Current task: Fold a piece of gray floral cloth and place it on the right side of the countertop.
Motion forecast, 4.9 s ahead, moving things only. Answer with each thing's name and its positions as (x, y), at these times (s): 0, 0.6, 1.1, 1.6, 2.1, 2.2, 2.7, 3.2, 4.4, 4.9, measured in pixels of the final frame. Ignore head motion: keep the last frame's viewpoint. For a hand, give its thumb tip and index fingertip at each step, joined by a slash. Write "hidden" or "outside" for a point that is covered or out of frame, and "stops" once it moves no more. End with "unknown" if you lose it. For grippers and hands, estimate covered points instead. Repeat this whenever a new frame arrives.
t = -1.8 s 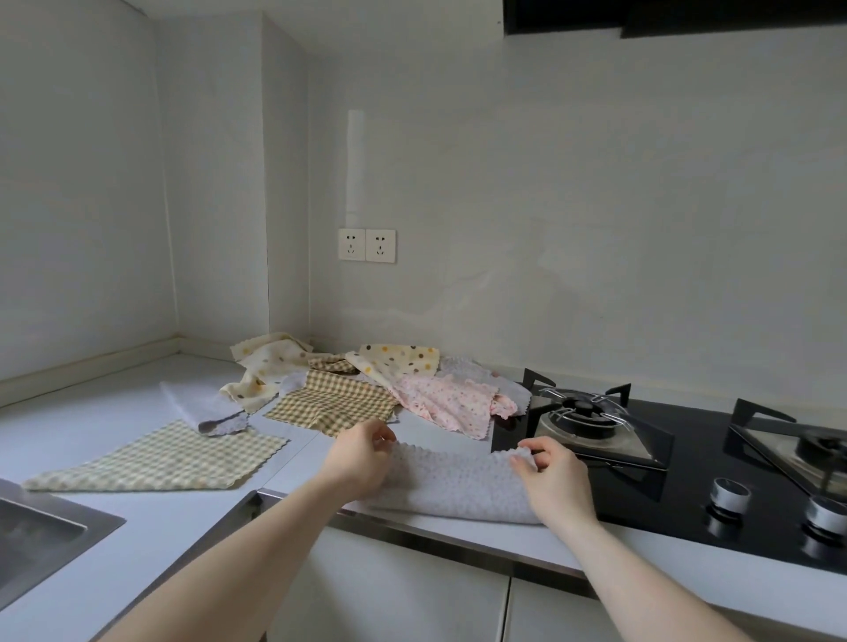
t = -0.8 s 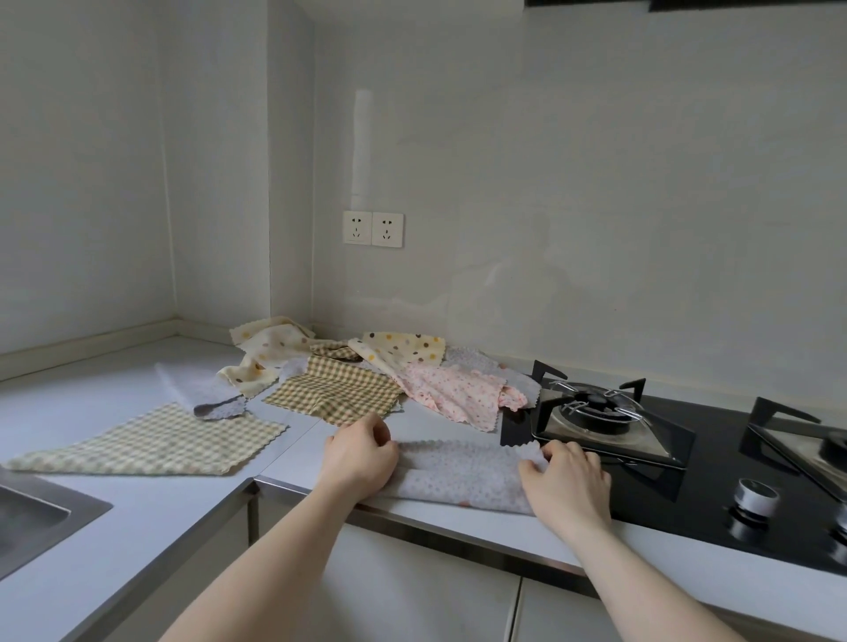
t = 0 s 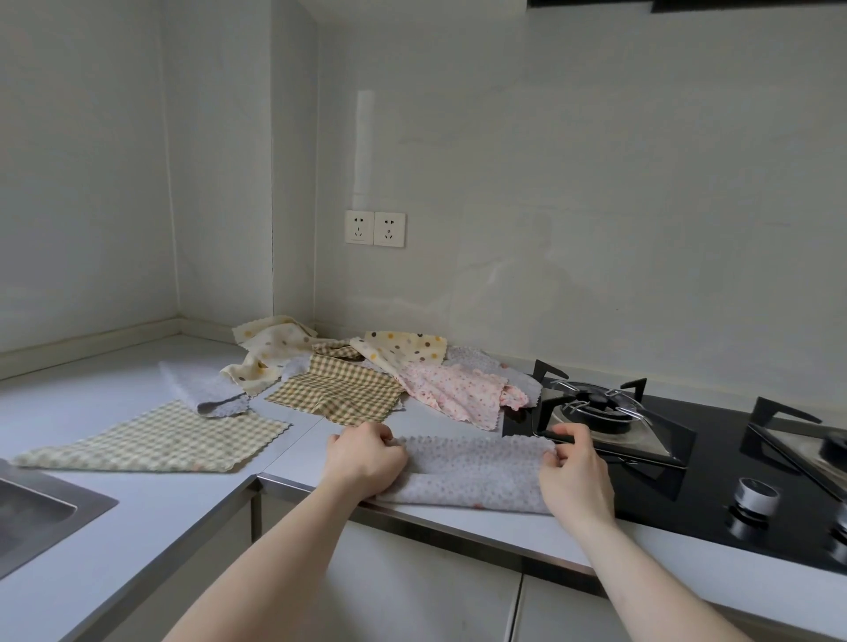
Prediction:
gray floral cloth: (468, 474) (471, 476) (461, 467) (433, 473) (435, 472) (436, 471) (437, 464) (438, 449) (433, 460) (671, 354)
left hand: (389, 450)/(391, 455) (402, 437)/(393, 439) (386, 433)/(391, 435) (385, 425)/(388, 432) (409, 447)/(402, 451) (407, 447)/(404, 451) (403, 448)/(408, 450) (404, 444)/(420, 436) (402, 457)/(392, 444) (604, 354)/(572, 327)
right hand: (552, 456)/(554, 430) (547, 442)/(555, 430) (502, 416)/(502, 402) (450, 430)/(450, 414) (458, 437)/(467, 424) (456, 440)/(463, 425) (474, 460)/(464, 451) (486, 463)/(468, 460) (461, 465)/(469, 457) (741, 371)/(758, 371)

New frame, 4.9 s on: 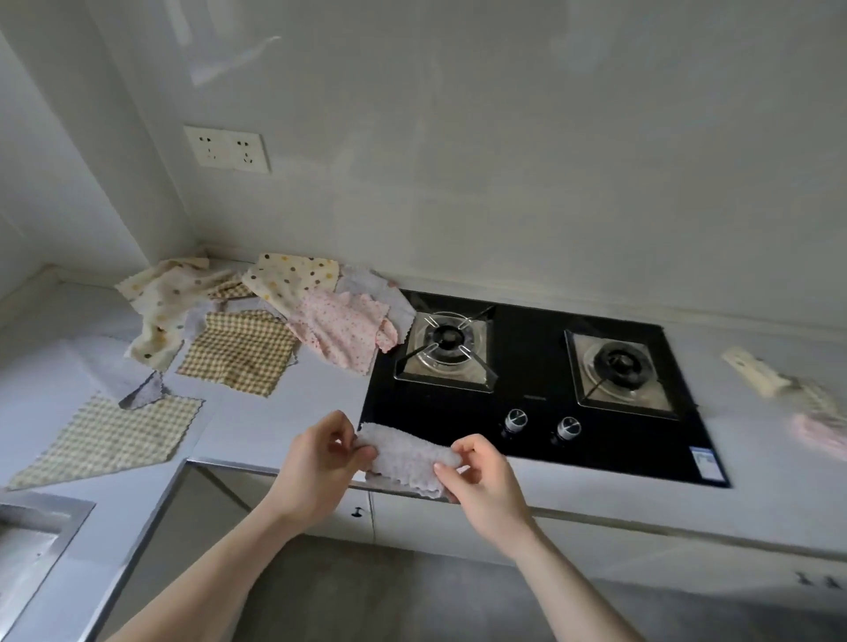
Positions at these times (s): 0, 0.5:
gray floral cloth: (405, 459) (513, 435)
left hand: (369, 455)/(343, 455) (475, 414)/(443, 410)
right hand: (440, 469)/(451, 465) (537, 449)/(537, 455)

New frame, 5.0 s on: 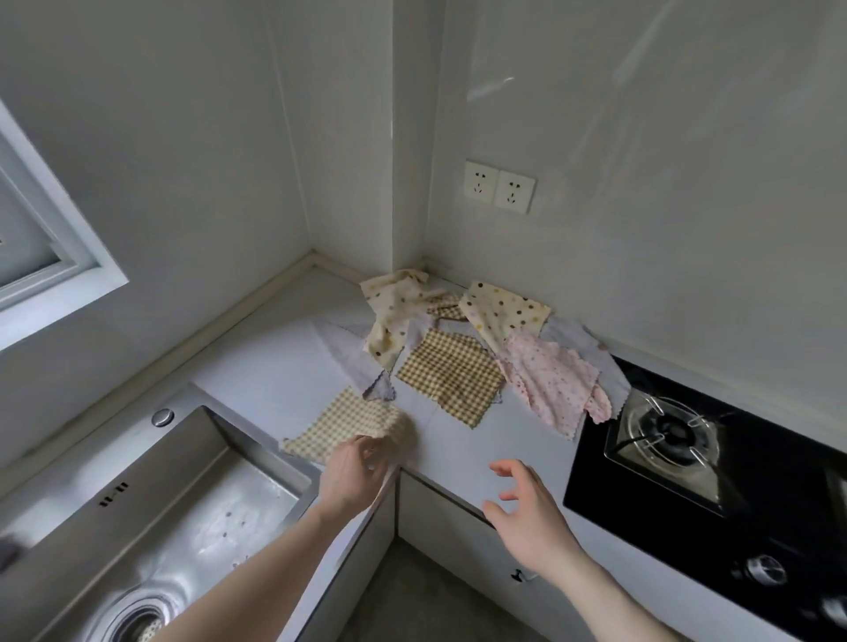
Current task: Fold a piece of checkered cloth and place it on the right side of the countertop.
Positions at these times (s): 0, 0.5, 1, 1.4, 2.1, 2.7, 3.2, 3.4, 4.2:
green and cream checkered cloth: (347, 426) (399, 583) (503, 604) (530, 544) (509, 498) (522, 496) (528, 486) (528, 502) (547, 531)
left hand: (386, 454)/(385, 445) (415, 504)/(428, 513) (486, 564)/(449, 552) (482, 465)/(495, 454) (488, 439)/(489, 441) (498, 440)/(498, 443) (508, 443)/(511, 441) (502, 460)/(506, 461) (518, 525)/(526, 508)
right hand: (486, 497)/(489, 464) (442, 526)/(460, 470) (523, 544)/(527, 557) (573, 485)/(582, 504) (556, 468)/(550, 455) (591, 462)/(591, 467) (599, 477)/(593, 476) (590, 501)/(587, 501) (579, 530)/(585, 523)

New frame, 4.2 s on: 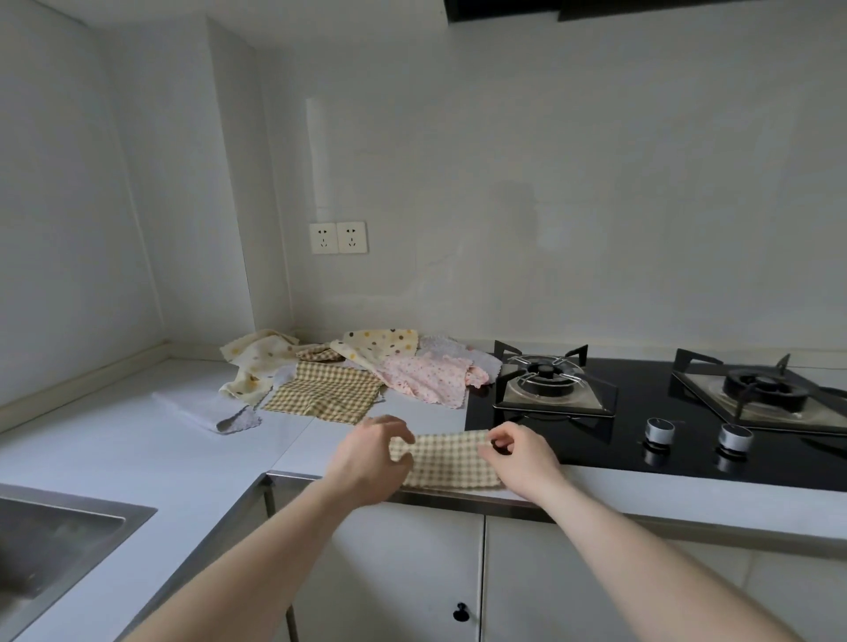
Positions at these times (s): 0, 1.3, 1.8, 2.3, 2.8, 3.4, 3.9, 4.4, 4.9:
green and cream checkered cloth: (447, 461) (446, 450) (422, 453) (403, 459) (405, 455) (408, 455) (407, 447) (406, 433) (406, 434)
left hand: (409, 452)/(415, 439) (377, 433)/(368, 436) (369, 434)/(374, 434) (363, 430)/(373, 433) (381, 434)/(374, 430) (379, 438)/(377, 437) (376, 433)/(384, 434) (377, 432)/(386, 426) (383, 432)/(384, 439)
right hand: (478, 446)/(484, 442) (502, 421)/(511, 406) (442, 407)/(452, 384) (389, 425)/(395, 410) (422, 428)/(433, 424) (430, 435)/(435, 428) (436, 432)/(428, 429) (440, 432)/(430, 429) (434, 432)/(436, 437)

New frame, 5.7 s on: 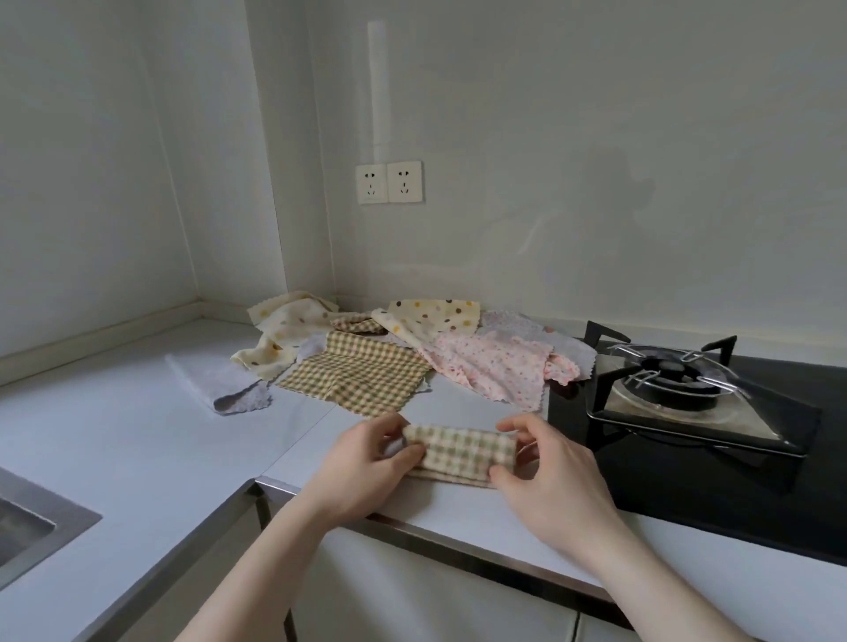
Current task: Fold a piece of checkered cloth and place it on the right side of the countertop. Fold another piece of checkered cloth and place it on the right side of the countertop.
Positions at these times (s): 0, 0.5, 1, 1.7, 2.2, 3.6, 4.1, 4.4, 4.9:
green and cream checkered cloth: (458, 454) (464, 445) (666, 211) hidden outside outside outside hidden hidden
left hand: (420, 444)/(413, 447) (426, 432)/(417, 447) (551, 220)/(543, 238) unknown
right hand: (491, 464)/(496, 434) (498, 474)/(498, 455) (812, 195)/(772, 274) unknown

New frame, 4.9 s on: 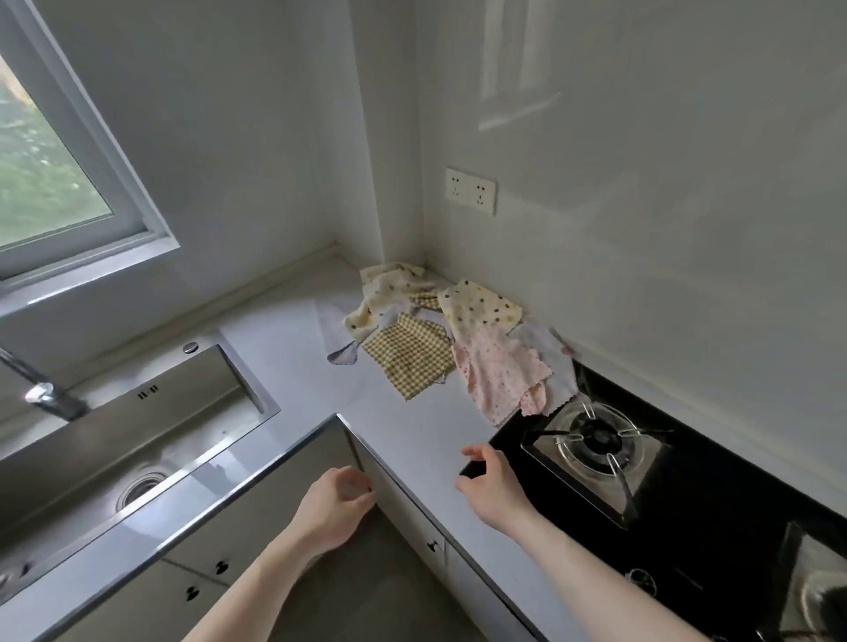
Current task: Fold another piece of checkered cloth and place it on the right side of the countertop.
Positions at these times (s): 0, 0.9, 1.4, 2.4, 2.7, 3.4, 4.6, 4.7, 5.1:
olive and cream checkered cloth: (412, 353) (411, 355) (394, 349) (410, 442) (384, 461) (443, 459) (460, 430) (462, 432) (460, 414)
left hand: (374, 497)/(376, 490) (399, 411)/(411, 391) (374, 295)/(377, 293) (323, 375)/(326, 379) (299, 397)/(299, 404) (399, 382)/(391, 389) (395, 385)/(395, 391) (393, 385)/(393, 393) (384, 383)/(385, 385)
right hand: (458, 480)/(462, 456) (434, 440)/(446, 426) (417, 402)/(427, 385) (412, 439)/(405, 437) (408, 459)/(400, 463) (460, 418)/(459, 421) (474, 425)/(473, 427) (474, 422)/(473, 425) (469, 414)/(468, 417)

